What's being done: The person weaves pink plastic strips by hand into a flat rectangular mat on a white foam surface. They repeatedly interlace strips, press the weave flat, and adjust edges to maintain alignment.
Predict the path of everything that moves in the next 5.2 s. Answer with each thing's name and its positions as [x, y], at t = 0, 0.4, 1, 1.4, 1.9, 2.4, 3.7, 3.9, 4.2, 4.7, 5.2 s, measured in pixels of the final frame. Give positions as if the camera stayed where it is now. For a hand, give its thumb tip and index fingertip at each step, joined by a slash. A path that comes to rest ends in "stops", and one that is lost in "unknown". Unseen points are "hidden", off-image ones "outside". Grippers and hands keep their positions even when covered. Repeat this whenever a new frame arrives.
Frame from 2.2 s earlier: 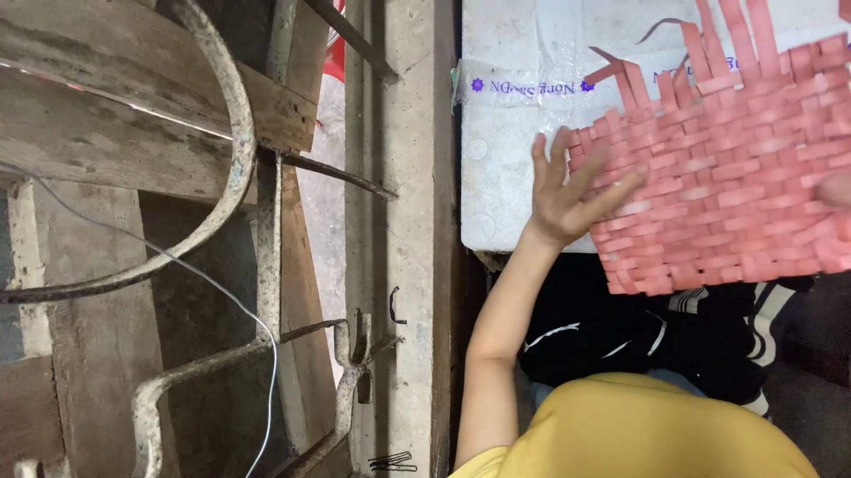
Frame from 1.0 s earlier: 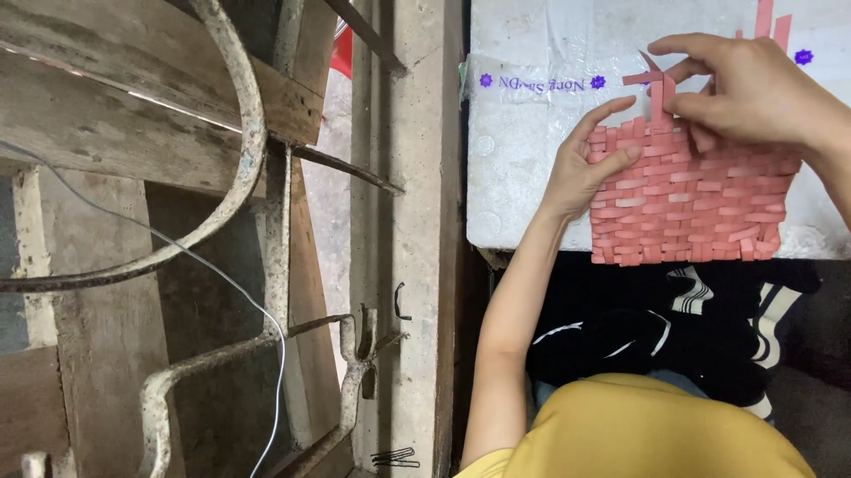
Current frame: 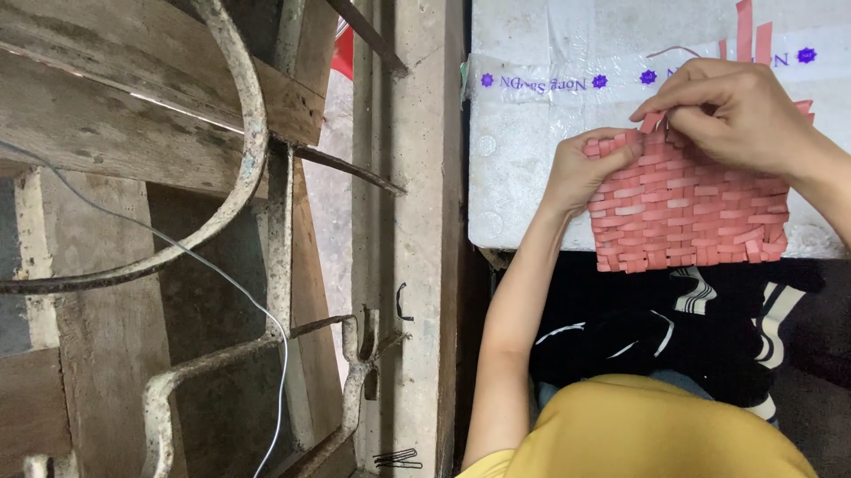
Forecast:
left hand: [639, 151]/[638, 136] [633, 150]/[635, 135] [630, 147]/[628, 135] [630, 149]/[629, 135] [630, 149]/[630, 133] [624, 151]/[628, 135] [629, 155]/[630, 144] [626, 154]/[628, 142] [627, 151]/[627, 140] [626, 152]/[628, 139] [618, 148]/[618, 131]
right hand: [674, 110]/[641, 122] [664, 152]/[637, 143] [689, 174]/[636, 165] [649, 152]/[658, 158] [649, 139]/[663, 148] [649, 135]/[669, 149] [644, 144]/[659, 151] [645, 154]/[665, 153] [652, 143]/[644, 142] [668, 126]/[654, 141] [626, 142]/[630, 140]

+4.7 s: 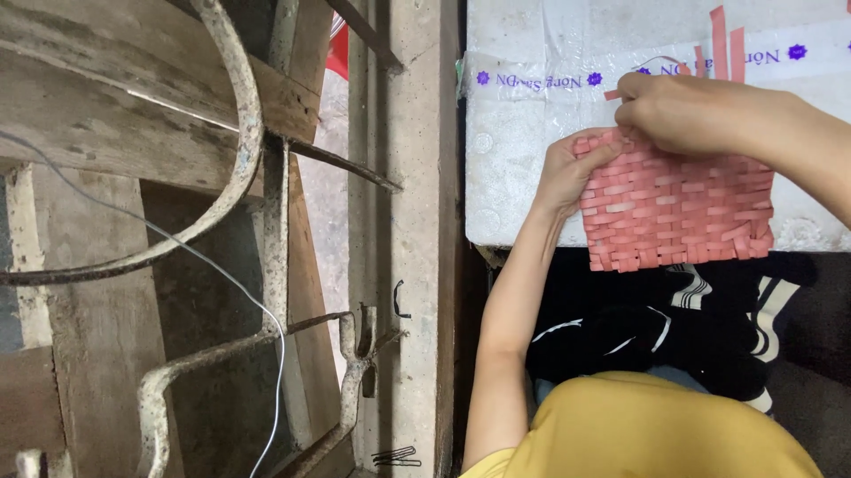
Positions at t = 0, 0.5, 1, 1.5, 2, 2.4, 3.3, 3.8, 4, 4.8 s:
pink woven plastic mat: [678, 186] [680, 178] [675, 160] [678, 158] [673, 153] [674, 154] [675, 156] [675, 148] [674, 155] [674, 146]
left hand: [620, 148]/[622, 135] [612, 144]/[611, 128] [609, 134]/[605, 118] [619, 126]/[610, 108] [612, 126]/[603, 105] [615, 122]/[607, 105] [608, 119]/[601, 110] [604, 120]/[601, 112] [616, 126]/[606, 113] [616, 141]/[616, 118]
right hand: [660, 122]/[647, 138] [619, 138]/[624, 136] [617, 165]/[641, 145] [653, 147]/[648, 171] [630, 155]/[635, 140] [632, 142]/[626, 105] [631, 166]/[627, 148] [640, 137]/[641, 147] [643, 148]/[647, 169] [631, 168]/[660, 152]

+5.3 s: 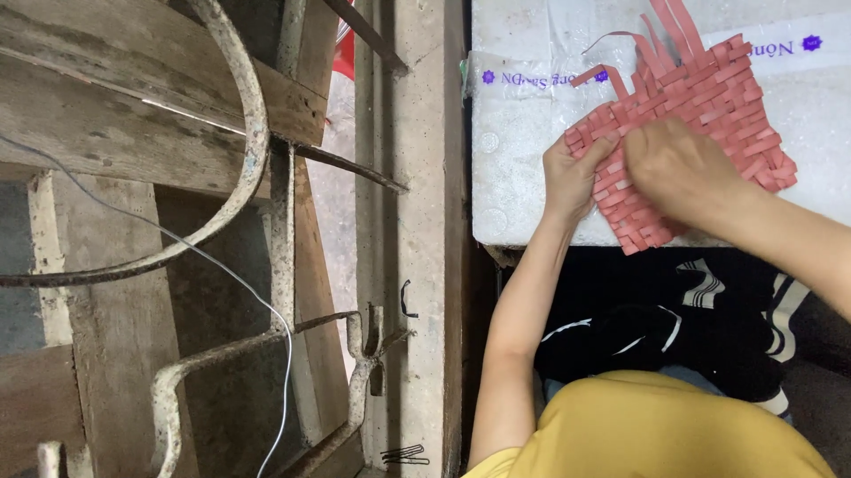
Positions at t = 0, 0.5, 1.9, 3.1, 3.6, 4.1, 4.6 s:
right hand: [648, 146]/[652, 158] [643, 149]/[640, 137] [639, 115]/[642, 133] [645, 135]/[657, 141] [648, 125]/[663, 119] [624, 99]/[618, 97] [622, 107]/[622, 100]

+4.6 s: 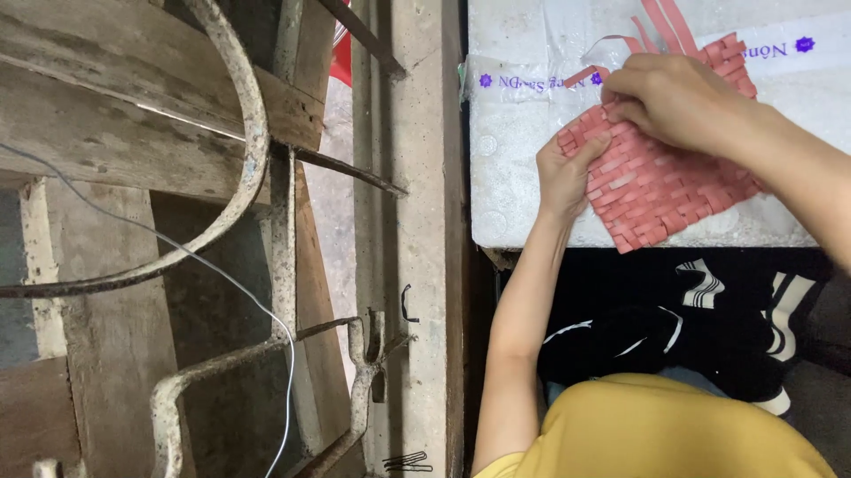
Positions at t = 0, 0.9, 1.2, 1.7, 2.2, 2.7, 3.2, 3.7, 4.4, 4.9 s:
left hand: [608, 135]/[601, 121] [600, 132]/[593, 118] [602, 132]/[596, 121] [602, 133]/[593, 115] [619, 131]/[611, 99] [628, 111]/[613, 88] [621, 108]/[615, 103] [620, 109]/[614, 107] [610, 109]/[601, 120] [614, 114]/[607, 111]
right hand: [617, 109]/[618, 103] [631, 148]/[637, 142] [626, 106]/[621, 99] [625, 104]/[613, 108] [624, 72]/[602, 36] [633, 66]/[626, 56] [652, 104]/[646, 97] [669, 100]/[670, 79] [615, 93]/[620, 96] [614, 86]/[621, 99]

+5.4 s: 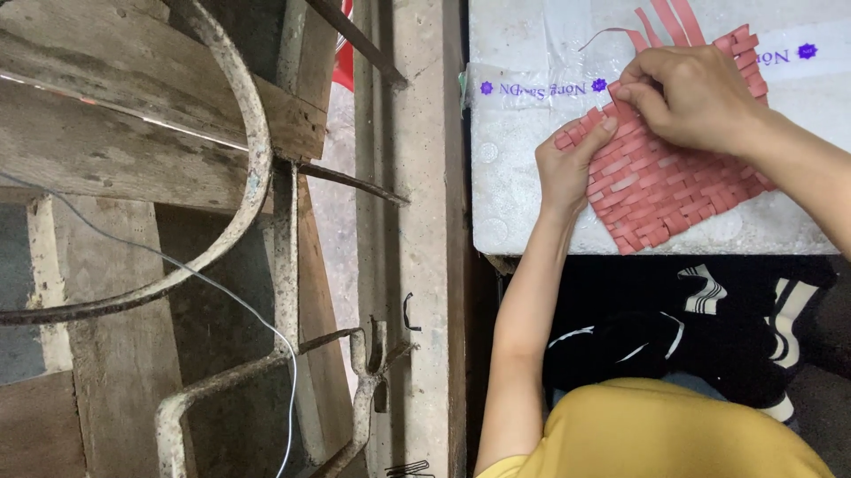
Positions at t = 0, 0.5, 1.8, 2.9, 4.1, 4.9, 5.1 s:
pink woven plastic mat: [672, 145] [677, 153] [687, 167] [683, 163] [686, 167] [655, 130] [667, 126]
left hand: [615, 122]/[607, 118] [621, 128]/[609, 133] [627, 135]/[621, 126] [624, 131]/[617, 126] [626, 133]/[616, 135] [603, 114]/[593, 108] [603, 114]/[593, 106]
right hand: [618, 87]/[634, 90] [630, 96]/[638, 99] [640, 102]/[653, 115] [657, 101]/[652, 118] [653, 106]/[659, 126] [676, 126]/[707, 71] [718, 115]/[776, 50]

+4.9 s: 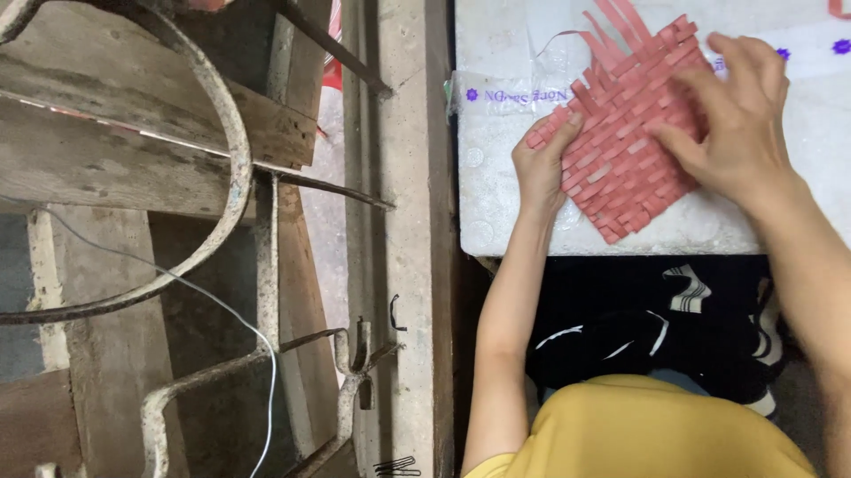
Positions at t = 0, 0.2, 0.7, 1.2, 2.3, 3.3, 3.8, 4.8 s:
pink woven plastic mat: [630, 133] [642, 129] [662, 124] [667, 123] [693, 127] [650, 88] stops
left hand: [580, 118]/[571, 111] [580, 118]/[571, 110] [579, 116]/[566, 93] [610, 74]/[612, 91] [600, 143]/[610, 138] [619, 178]/[606, 153] [624, 170]/[621, 160] [627, 189]/[629, 182]
right hand: [651, 129]/[678, 75] [691, 118]/[744, 55] [731, 105]/[744, 75] [708, 114]/[742, 78] [725, 94]/[740, 36] [643, 152]/[656, 144] [643, 160]/[656, 151] [650, 156]/[661, 147]

